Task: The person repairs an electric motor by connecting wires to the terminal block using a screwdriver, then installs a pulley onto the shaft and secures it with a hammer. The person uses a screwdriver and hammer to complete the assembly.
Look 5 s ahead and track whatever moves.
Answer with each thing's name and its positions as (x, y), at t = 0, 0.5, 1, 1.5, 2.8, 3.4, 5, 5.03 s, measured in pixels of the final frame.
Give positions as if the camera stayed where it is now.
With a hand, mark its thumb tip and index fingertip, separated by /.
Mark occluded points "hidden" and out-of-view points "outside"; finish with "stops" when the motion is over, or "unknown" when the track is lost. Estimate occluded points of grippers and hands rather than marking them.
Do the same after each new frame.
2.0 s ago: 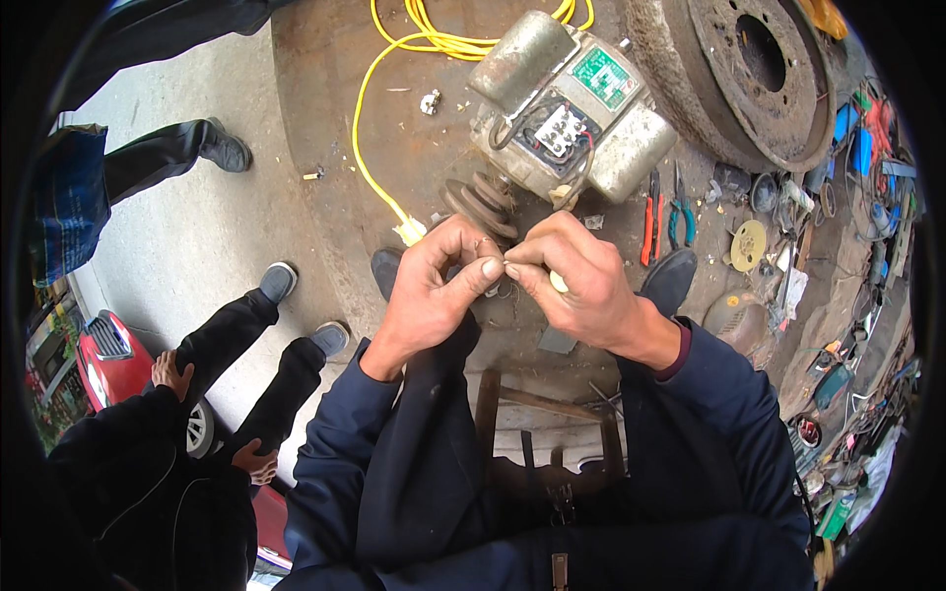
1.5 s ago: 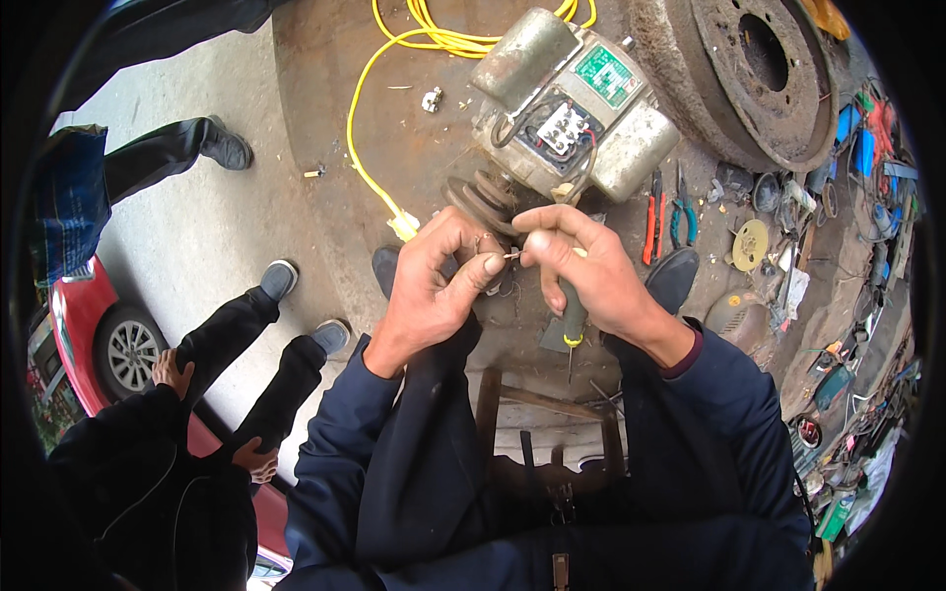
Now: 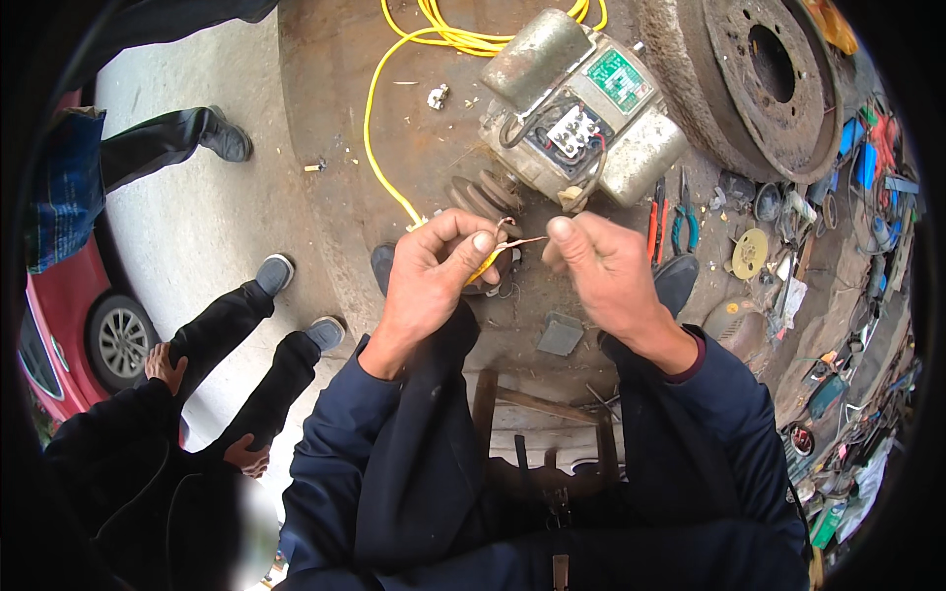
yellow power cable: (367, 121) (360, 123) (345, 124) (345, 122) (354, 124) (356, 129) (369, 121) (368, 120)
screwdriver with dark grey and yellow handle: (578, 252) (579, 245) (598, 248) (583, 258) hidden (588, 267) (597, 268) (597, 268)
left hand: (491, 234)/(498, 239) (515, 258)/(509, 254) (511, 262)/(507, 257) (507, 259)/(505, 257) (519, 274)/(516, 265) (528, 278)/(524, 265) (536, 263)/(527, 276) (537, 263)/(528, 278)
right hand: (543, 233)/(552, 246) (532, 245)/(537, 237) (546, 247)/(547, 226) (538, 257)/(548, 251) (543, 243)/(565, 242) (547, 256)/(557, 250) (555, 254)/(567, 248) (556, 254)/(567, 247)

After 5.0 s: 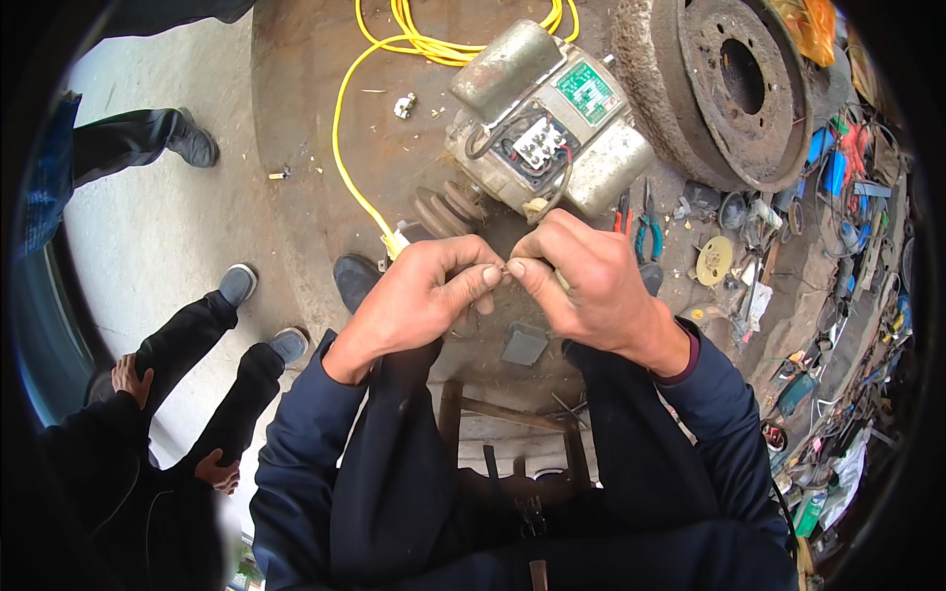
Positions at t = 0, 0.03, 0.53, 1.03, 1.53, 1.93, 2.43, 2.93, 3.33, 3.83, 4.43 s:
yellow power cable: (336, 129) (335, 128) (335, 120) (346, 107) (343, 111) (336, 120) (335, 120) (334, 120) (332, 120) (331, 123) (331, 134)
screwdriver with dark grey and yellow handle: (562, 279) (562, 279) (590, 246) (596, 226) (590, 179) (579, 168) (682, 160) (628, 180) (608, 174) (610, 198) (608, 178)
left hand: (500, 274)/(491, 288) (501, 275)/(492, 290) (507, 274)/(496, 265) (508, 217)/(505, 213) (519, 162)/(510, 178) (523, 166)/(523, 184) (515, 166)/(519, 186) (518, 166)/(520, 189) (519, 165)/(523, 191) (519, 166)/(524, 192) (527, 168)/(530, 188)
right hand: (520, 266)/(531, 259) (520, 266)/(532, 258) (529, 234)/(528, 249) (543, 214)/(541, 226) (557, 164)/(568, 168) (545, 157)/(560, 158) (637, 124)/(635, 127) (832, 201)/(763, 174) (793, 171)/(720, 156) (730, 188)/(685, 171) (672, 208)/(643, 144)

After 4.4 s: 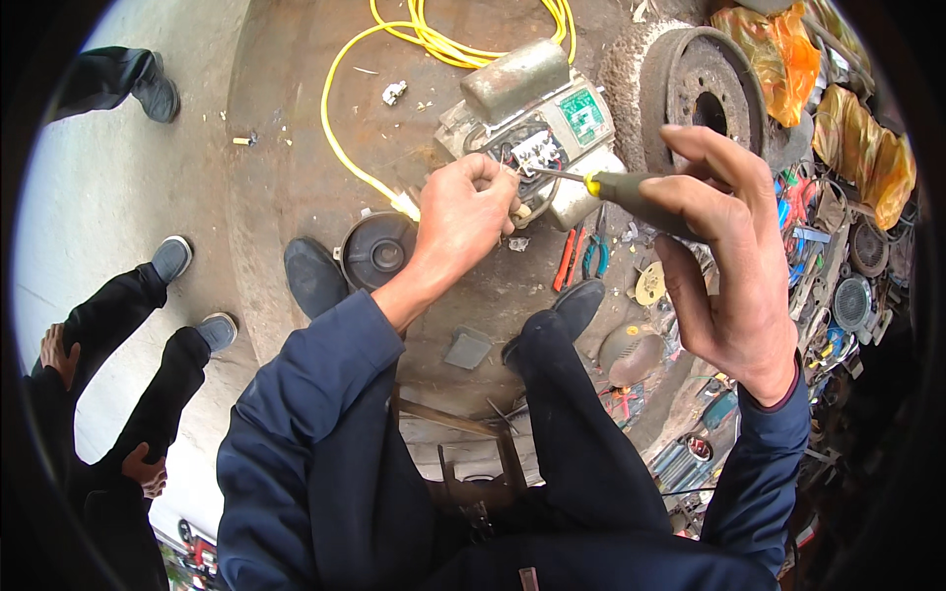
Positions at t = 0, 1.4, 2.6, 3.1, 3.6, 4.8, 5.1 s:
screwdriver with dark grey and yellow handle: (628, 194) (638, 199) (627, 198) (682, 195) hidden (559, 279) (557, 286)
right hand: (672, 227)/(670, 173) (670, 222)/(667, 177) (684, 249)/(669, 233) (747, 215)/(758, 187) (566, 176)/(540, 153) (538, 197)/(534, 196) (570, 172)/(553, 187)

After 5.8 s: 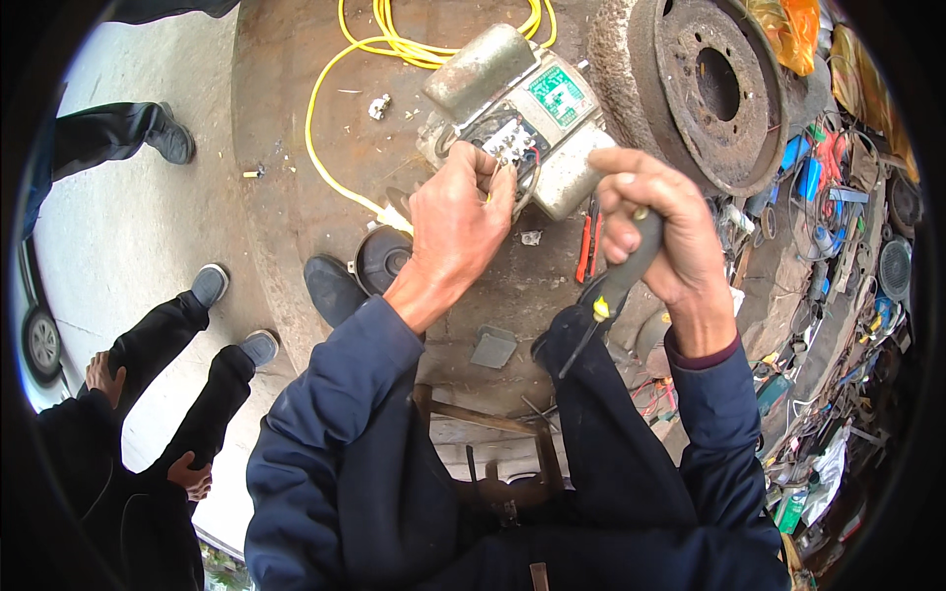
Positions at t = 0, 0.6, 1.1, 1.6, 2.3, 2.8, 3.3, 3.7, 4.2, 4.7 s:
screwdriver with dark grey and yellow handle: (618, 281) (613, 164) (584, 163) (588, 204) (605, 186) (598, 178) (609, 172) (601, 183) stops
right hand: (632, 175)/(601, 156) (773, 137)/(734, 87) (737, 135)/(687, 81) (606, 217)/(611, 163) (605, 204)/(633, 111) (581, 185)/(630, 112) (601, 208)/(626, 131) (599, 189)/(626, 119) (588, 187)/(629, 96) (592, 186)/(623, 115)

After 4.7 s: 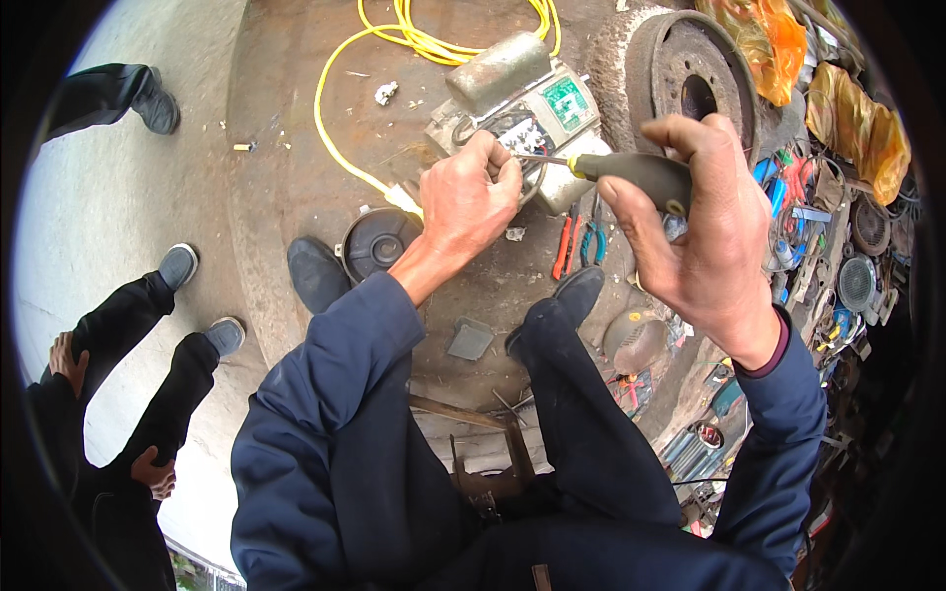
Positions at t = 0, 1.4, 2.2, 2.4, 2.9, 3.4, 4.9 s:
yellow power cable: (318, 99) (319, 98) (318, 100) (318, 98) (317, 99) (317, 101) (327, 68)
screwdriver with dark grey and yellow handle: (627, 173) (621, 173) (643, 167) (625, 150) (623, 147) (620, 143) hidden
left hand: (511, 163)/(497, 168) (509, 162)/(497, 168) (511, 164)/(497, 168) (512, 164)/(498, 168) (513, 164)/(499, 169) (512, 163)/(498, 168) (486, 169)/(486, 160)
right hand: (615, 179)/(652, 126) (635, 191)/(645, 143) (649, 190)/(673, 153) (635, 178)/(657, 136) (630, 171)/(649, 131) (610, 156)/(654, 117) (539, 155)/(525, 127)

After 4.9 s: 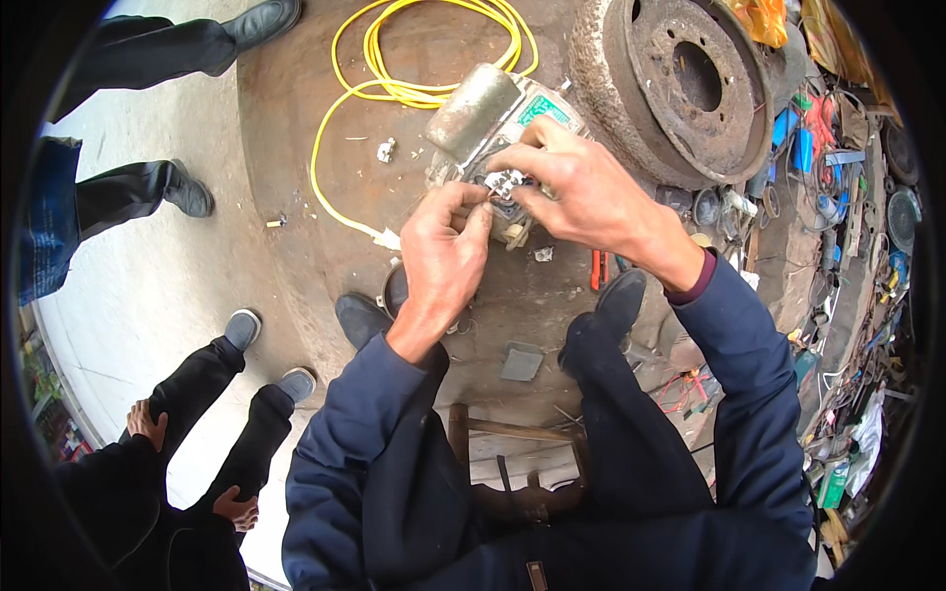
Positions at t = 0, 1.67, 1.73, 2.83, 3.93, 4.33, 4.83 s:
screwdriver with dark grey and yellow handle: hidden (573, 154) (569, 154) (544, 170) (569, 173) (581, 174) (626, 160)
left hand: (485, 209)/(484, 199) (483, 173)/(469, 174) (483, 174)/(470, 175) (484, 174)/(474, 179) (484, 175)/(472, 176) (484, 176)/(474, 177) (485, 171)/(488, 159)
right hand: (525, 187)/(504, 164) (718, 74)/(653, 91) (703, 70)/(641, 85) (516, 158)/(541, 130) (606, 185)/(585, 156) (613, 181)/(589, 148) (676, 154)/(654, 89)

